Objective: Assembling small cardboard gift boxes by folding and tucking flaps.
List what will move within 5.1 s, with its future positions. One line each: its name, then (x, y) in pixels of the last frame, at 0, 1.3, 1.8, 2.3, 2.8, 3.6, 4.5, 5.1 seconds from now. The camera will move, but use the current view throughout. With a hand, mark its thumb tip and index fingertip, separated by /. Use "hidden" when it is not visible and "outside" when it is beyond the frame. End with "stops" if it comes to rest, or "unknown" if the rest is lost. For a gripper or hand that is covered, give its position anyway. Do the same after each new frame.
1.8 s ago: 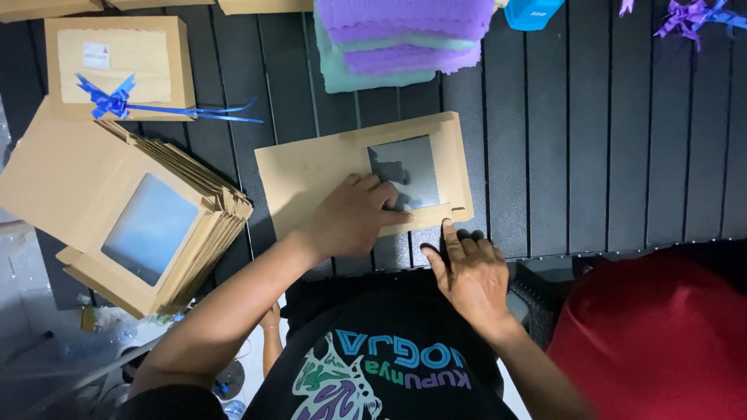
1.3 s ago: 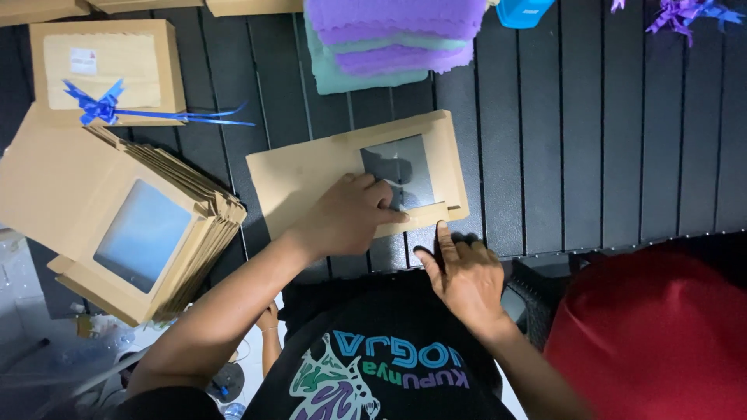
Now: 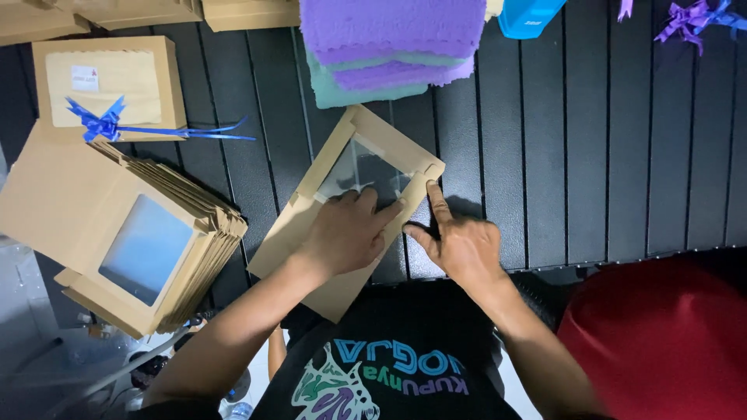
brown cardboard box blank with clear window: (347, 213) (345, 212) (347, 214) (342, 212) (345, 214) (345, 212) (330, 228) (330, 227)
left hand: (379, 229)/(398, 205) (373, 217)/(395, 189) (377, 225)/(393, 186) (372, 217)/(396, 187) (382, 223)/(403, 204) (382, 223)/(405, 202) (403, 202)/(402, 189) (406, 204)/(405, 186)
right hand: (409, 227)/(430, 184) (372, 285)/(378, 241) (392, 238)/(413, 190) (385, 262)/(401, 210) (414, 236)/(423, 204) (379, 276)/(388, 242) (421, 201)/(421, 195) (414, 211)/(418, 187)

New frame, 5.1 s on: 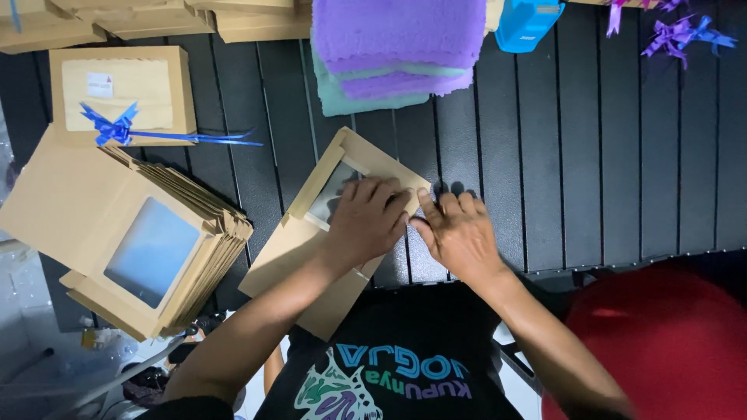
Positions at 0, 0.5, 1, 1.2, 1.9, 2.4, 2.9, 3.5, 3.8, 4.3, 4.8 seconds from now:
brown cardboard box blank with clear window: (335, 233) (332, 236) (332, 242) (345, 245) (388, 216) (370, 226) (393, 135) stops
left hand: (409, 211)/(408, 194) (406, 212)/(404, 195) (316, 181)/(309, 176) (347, 183)/(349, 182) (363, 254)/(335, 283) (330, 264)/(312, 240) (318, 186)/(299, 145) (355, 234)/(344, 207) (356, 227)/(349, 215) (357, 219)/(341, 211) (360, 219)/(342, 192)
right hand: (416, 218)/(419, 195) (416, 229)/(422, 205) (411, 197)/(421, 184) (431, 220)/(436, 201) (450, 284)/(446, 271) (422, 309)/(420, 299) (395, 254)/(384, 246) (434, 237)/(437, 213) (429, 225)/(436, 225) (424, 221)/(431, 221) (381, 206)/(399, 187)

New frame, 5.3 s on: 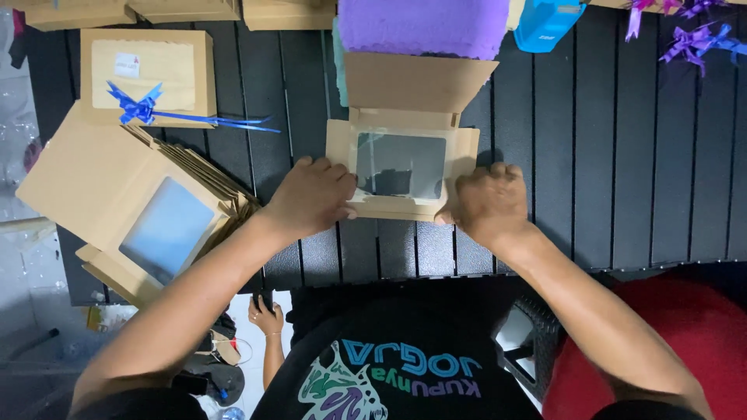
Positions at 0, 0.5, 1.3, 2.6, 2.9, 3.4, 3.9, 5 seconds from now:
left hand: (348, 209)/(348, 189) (346, 205)/(345, 195) (345, 203)/(347, 189) (361, 196)/(352, 179) (361, 192)/(349, 180) (358, 192)/(350, 178) (362, 194)/(353, 177) (358, 185)/(348, 179)
right hand: (444, 212)/(469, 199) (407, 205)/(431, 198) (413, 204)/(429, 199) (423, 195)/(425, 194) (362, 202)/(387, 182) (396, 208)/(419, 168) (459, 196)/(471, 171) (364, 198)/(397, 189)

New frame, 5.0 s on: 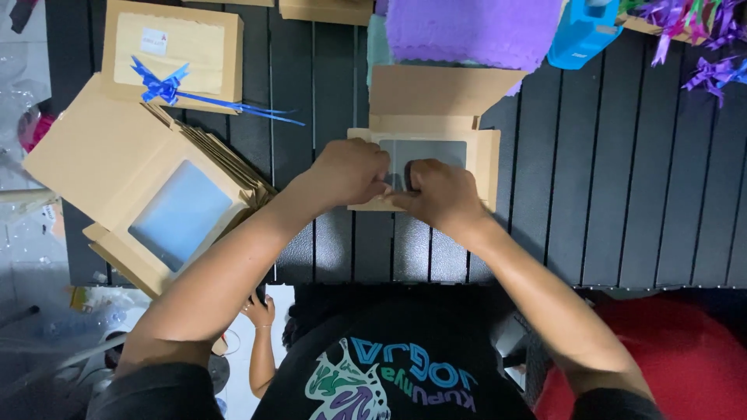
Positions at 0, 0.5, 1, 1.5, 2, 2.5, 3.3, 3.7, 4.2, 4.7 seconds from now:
brown cardboard box blank with clear window: (426, 135) (422, 137) (424, 134) (412, 135) (426, 137) (425, 143) (422, 143) (422, 145) (459, 166) (454, 172)
left hand: (383, 186)/(373, 179) (375, 197)/(377, 177) (373, 198)/(378, 177) (432, 214)/(431, 197) (444, 214)/(441, 212) (449, 219)/(449, 217) (452, 222)/(443, 224) (447, 237)/(450, 233) (375, 251)/(384, 242) (385, 253)/(389, 230)
right hand: (390, 200)/(423, 194) (406, 195)/(435, 185) (498, 192)/(517, 186) (482, 198)/(474, 194) (483, 218)/(490, 220) (470, 222)/(473, 214) (465, 227)/(469, 231) (491, 181)/(511, 162) (527, 202)/(529, 207) (467, 225)/(465, 215)

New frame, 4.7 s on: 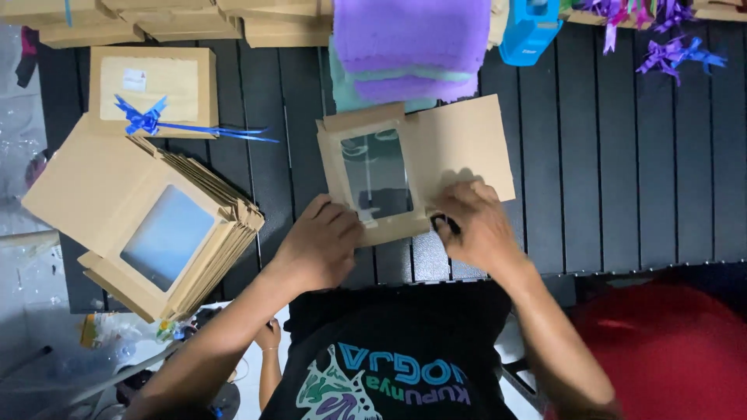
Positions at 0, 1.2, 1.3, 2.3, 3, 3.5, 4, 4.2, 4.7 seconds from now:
left hand: (358, 252)/(362, 230) (342, 245)/(354, 213) (341, 237)/(345, 221) (346, 217)/(339, 215) (355, 216)/(345, 197) (362, 211)/(342, 203) (353, 213)/(345, 203) stops
right hand: (437, 218)/(435, 209) (430, 215)/(425, 200) (424, 225)/(423, 213) (408, 207)/(406, 206) (418, 222)/(425, 227) (381, 216)/(405, 191) (351, 226)/(376, 190) (386, 212)/(403, 182) (421, 207)/(437, 175)

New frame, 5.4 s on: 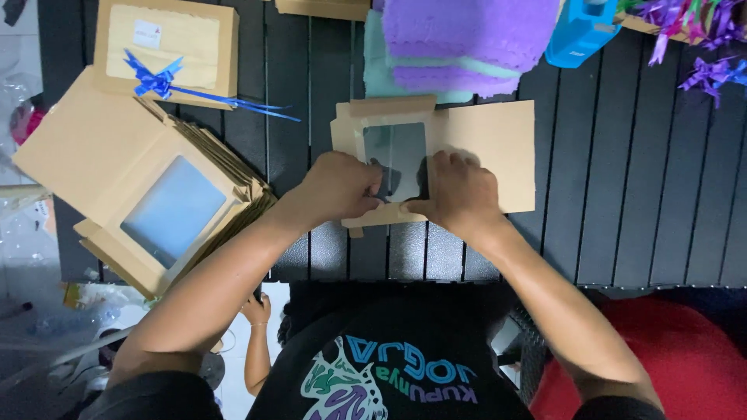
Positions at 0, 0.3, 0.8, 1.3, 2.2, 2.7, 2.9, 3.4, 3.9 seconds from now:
right hand: (406, 206)/(442, 172) (372, 205)/(412, 175) (407, 205)/(446, 176) (442, 196)/(474, 172) (407, 208)/(442, 183) (447, 203)/(475, 179) (416, 215)/(453, 192) (369, 219)/(399, 196) (443, 205)/(463, 199)

